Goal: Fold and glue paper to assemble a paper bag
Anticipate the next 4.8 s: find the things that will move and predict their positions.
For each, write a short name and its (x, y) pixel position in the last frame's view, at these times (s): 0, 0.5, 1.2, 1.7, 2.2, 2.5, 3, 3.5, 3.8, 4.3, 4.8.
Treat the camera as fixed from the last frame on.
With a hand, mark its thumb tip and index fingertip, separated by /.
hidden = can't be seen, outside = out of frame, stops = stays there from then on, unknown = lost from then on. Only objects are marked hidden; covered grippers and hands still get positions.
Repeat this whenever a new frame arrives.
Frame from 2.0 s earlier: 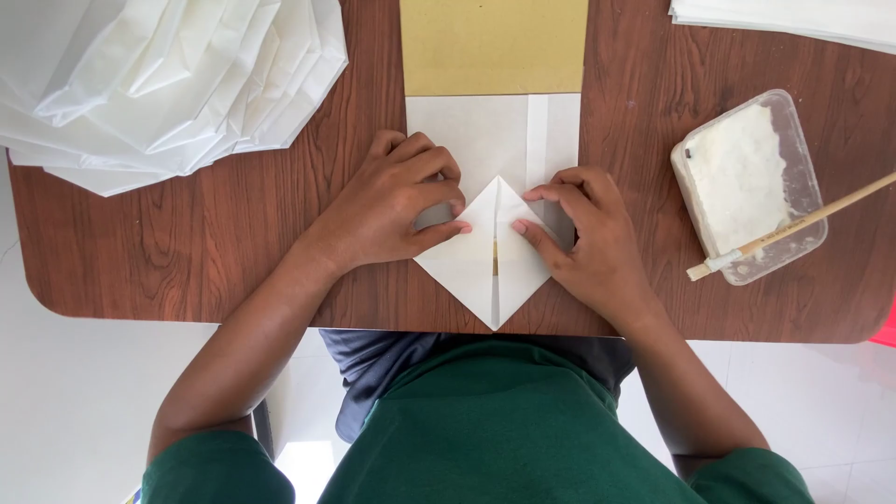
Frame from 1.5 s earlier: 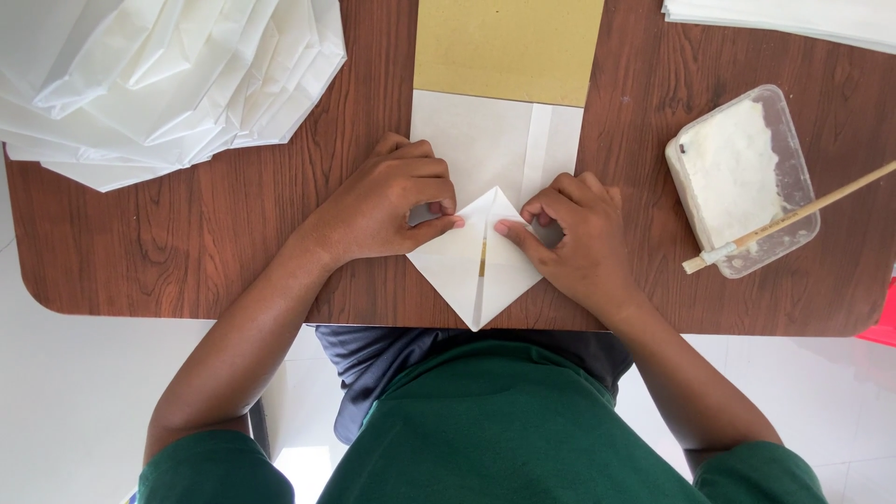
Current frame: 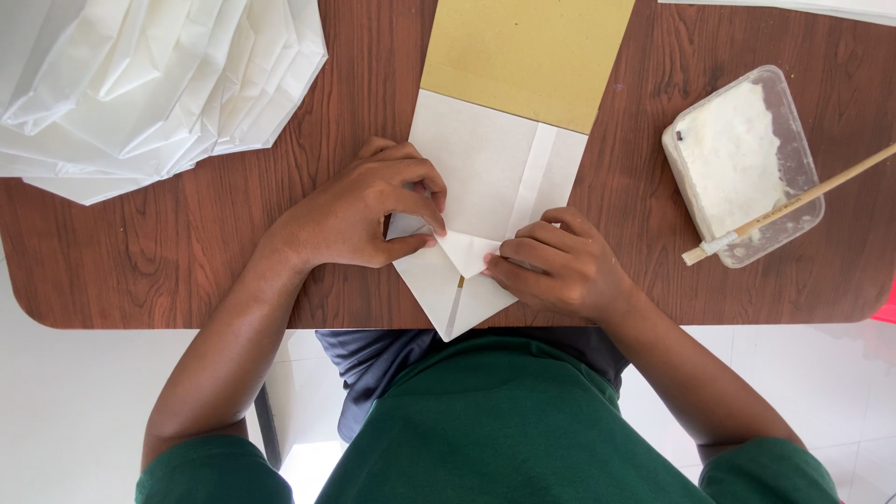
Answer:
white paper bag: (483, 204) (486, 208) (488, 213) (481, 221) (488, 247) (487, 248) (492, 249) (501, 253) (503, 252) (521, 245) (503, 241)
yellow cardboard template: (525, 56) (527, 51) (529, 58) (541, 70) (476, 99) (477, 109) (480, 100) (466, 85) (469, 84) (490, 79) (490, 79)
wooden glue brush: (792, 202) (792, 202) (792, 202) (792, 202) (792, 202) (792, 202) (792, 202) (792, 202) (792, 202) (792, 202) outside
left hand: (432, 241)/(440, 240) (442, 253)/(430, 237) (432, 239)/(438, 236) (451, 240)/(417, 236) (462, 279)/(435, 281) (448, 281)/(436, 283) (441, 276)/(444, 280) (475, 270)/(482, 249) (484, 271)/(507, 234) (495, 272)/(515, 221) (485, 270)/(494, 222)
right hand: (488, 264)/(495, 269) (496, 260)/(491, 246) (514, 253)/(517, 239) (504, 283)/(499, 284) (495, 283)/(525, 278) (494, 299)/(529, 276) (515, 283)/(523, 276) (516, 250)/(521, 251) (514, 247)/(515, 243) (888, 199)/(853, 232) outside/(879, 186)

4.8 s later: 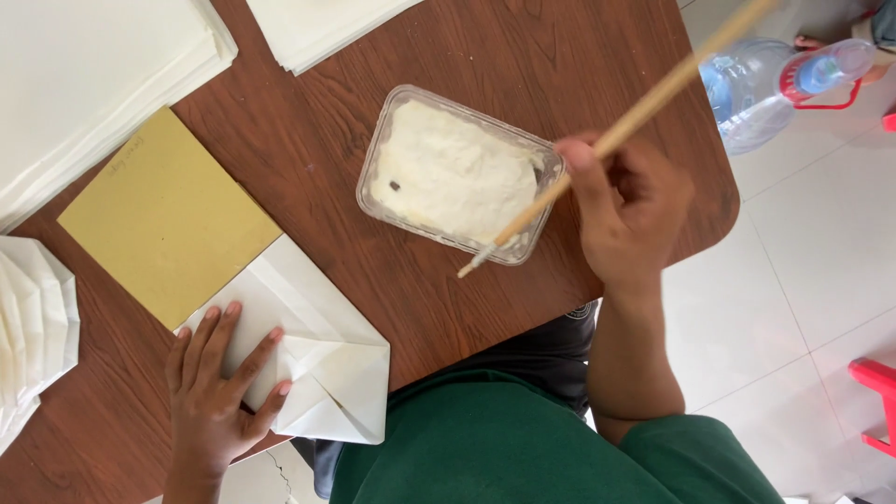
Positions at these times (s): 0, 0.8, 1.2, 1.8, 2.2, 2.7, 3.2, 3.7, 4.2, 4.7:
white paper bag: (297, 340) (295, 338) (297, 341) (287, 356) (288, 355) (282, 360) (285, 362) (280, 362) (289, 353) (302, 345)
wooden glue brush: (616, 136) (704, 182) (661, 229) (443, 424) (440, 424) (432, 420) (436, 429) (433, 377) (657, 283) (694, 273)
left hand: (287, 378)/(277, 331) (285, 374)/(274, 328) (289, 374)/(276, 323) (288, 410)/(297, 336) (292, 419)/(297, 336) (286, 422)/(292, 336) (287, 426)/(296, 340) (283, 424)/(287, 343) (297, 401)/(280, 329) (305, 390)/(300, 324)
right hand: (573, 144)/(561, 149) (633, 178)/(617, 174) (722, 232)/(696, 236) (377, 448)/(392, 396) (363, 436)/(379, 387) (350, 425)/(366, 386) (354, 437)/(363, 405) (355, 395)/(364, 366) (627, 285)/(607, 258) (600, 224)/(579, 214)

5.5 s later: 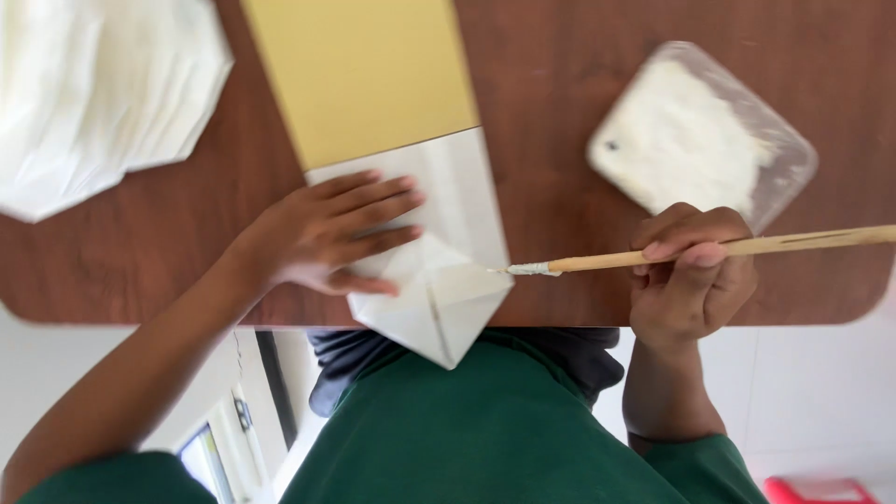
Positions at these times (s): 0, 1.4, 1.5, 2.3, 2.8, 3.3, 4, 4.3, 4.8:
white paper bag: (417, 244) (431, 238) (431, 238) (430, 238) (422, 242) (422, 251) (422, 251) (426, 246) (434, 275)
yellow cardboard template: (367, 70) (367, 70) (367, 70) (367, 70) (367, 70) (367, 70) (367, 70) (396, 127) (393, 165)
wooden glue brush: (700, 252) (579, 247) (572, 276) (594, 295) (645, 267) (760, 167) (720, 165) stops
left hand: (400, 294)/(422, 228) (389, 300)/(410, 223) (388, 300)/(407, 217) (391, 299)/(406, 214) (389, 302)/(390, 216) outside (367, 447)/(371, 465) (378, 343)/(406, 336) (400, 349)/(423, 370)
right hand: (712, 244)/(655, 253) (501, 252)/(494, 251) (494, 262)/(488, 254) (536, 293)/(528, 282) (621, 255)/(614, 250) (765, 128)/outside (502, 337)/(506, 328) (489, 340)/(483, 351) (506, 337)/(497, 378)

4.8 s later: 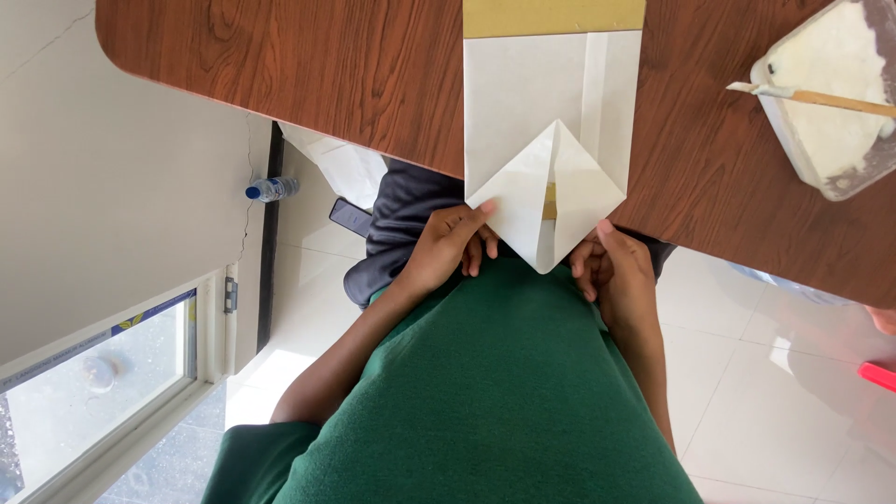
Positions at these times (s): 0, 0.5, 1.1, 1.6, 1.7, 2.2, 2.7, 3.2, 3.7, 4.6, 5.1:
white paper bag: (549, 143) (564, 122) (577, 35) (578, 30) (579, 30) (577, 23) (576, 23) (574, 25) (572, 27) (573, 36) (570, 36)
yellow cardboard template: (553, 17) outside outside outside outside outside outside outside stops
left hand: (490, 206)/(500, 238) (496, 202)/(495, 227) (476, 78)/(453, 99) (536, 52)/(525, 44) (534, 48)/(528, 42) (517, 44)/(526, 39) (517, 44)/(522, 44) (518, 48)/(515, 52) (507, 49)/(515, 48) (535, 67)/(517, 52) (544, 80)/(521, 61)
right hand: (603, 217)/(580, 256) (647, 189)/(629, 196) (647, 98)/(654, 104) (613, 53)/(622, 42) (617, 46)/(621, 42) (622, 41)/(614, 33) (617, 49)/(606, 52) (587, 53)/(588, 36) (576, 95)/(565, 94) (574, 74)/(581, 44) (590, 66)/(589, 40)

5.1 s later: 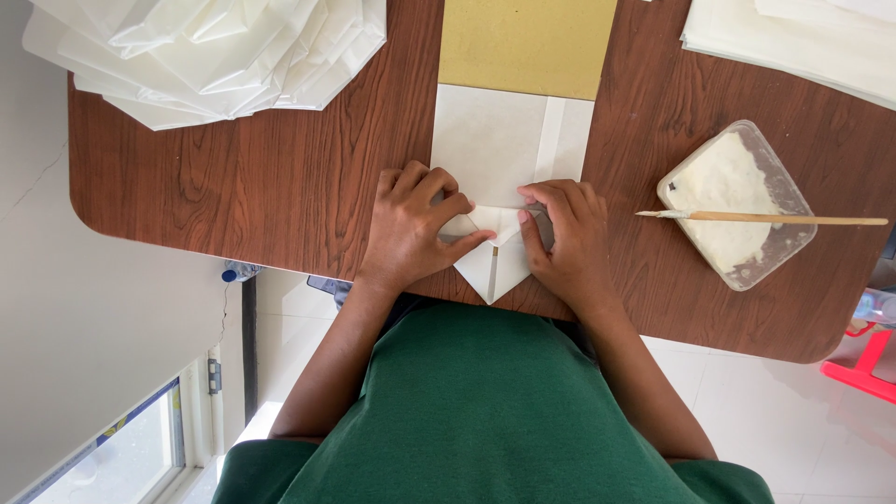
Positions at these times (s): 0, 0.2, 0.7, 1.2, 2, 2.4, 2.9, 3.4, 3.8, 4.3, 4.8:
white paper bag: (505, 182) (506, 182) (506, 183) (508, 183) (508, 195) (508, 174) (506, 155) (506, 158) (503, 158) (504, 159) (503, 172)
yellow cardboard template: (526, 43) (526, 44) (527, 41) (529, 40) (536, 8) outside (517, 2) (516, 16) (515, 18) (516, 19) (516, 28)
left hand: (487, 225)/(465, 212) (491, 233)/(468, 212) (488, 228)/(468, 213) (481, 216)/(466, 211) (472, 220)/(460, 159) (464, 213)/(464, 169) (481, 254)/(492, 225) (465, 242)/(477, 239) (466, 249)/(481, 243) (465, 243)/(475, 240) (461, 255)/(466, 260)
right hand: (524, 209)/(520, 191) (508, 225)/(515, 193) (524, 228)/(518, 200) (544, 205)/(528, 194) (525, 257)/(556, 218) (528, 240)/(548, 216) (515, 263)/(515, 251) (528, 254)/(528, 245) (532, 253)/(519, 247) (523, 255)/(522, 253) (519, 274)/(514, 271)

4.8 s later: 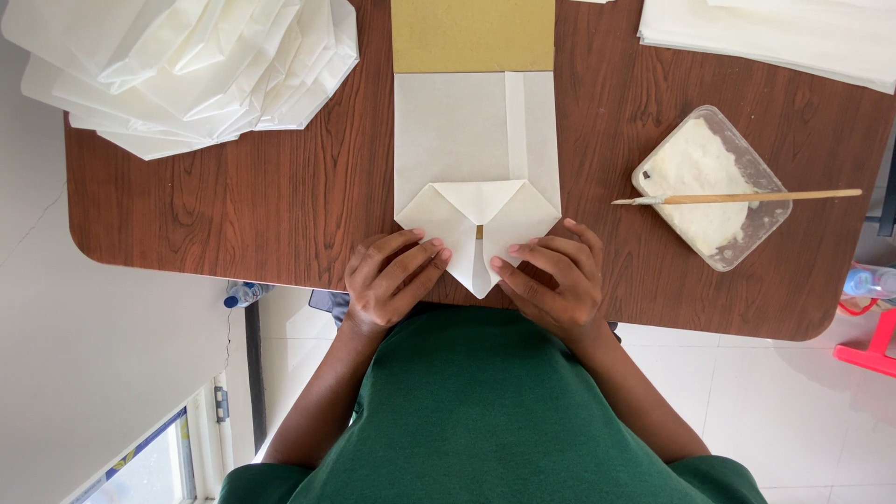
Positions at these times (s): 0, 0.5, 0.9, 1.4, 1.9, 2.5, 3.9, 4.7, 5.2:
yellow cardboard template: (473, 35) (489, 37) (496, 36) (492, 39) (495, 44) (499, 54) stops
left hand: (443, 253)/(448, 258) (439, 244)/(449, 247) (446, 247)/(454, 247) (442, 252)/(452, 249) (440, 260)/(455, 254) (443, 258)/(450, 254) (464, 230)/(456, 241) (463, 226)/(449, 236) (462, 223)/(448, 233)
right hand: (501, 268)/(495, 265) (481, 280)/(478, 286) (473, 275)/(464, 270) (516, 250)/(513, 257) (503, 265)/(500, 265) (511, 268)/(502, 269) (487, 233)/(501, 245) (496, 249)/(507, 227) (471, 243)/(501, 220)

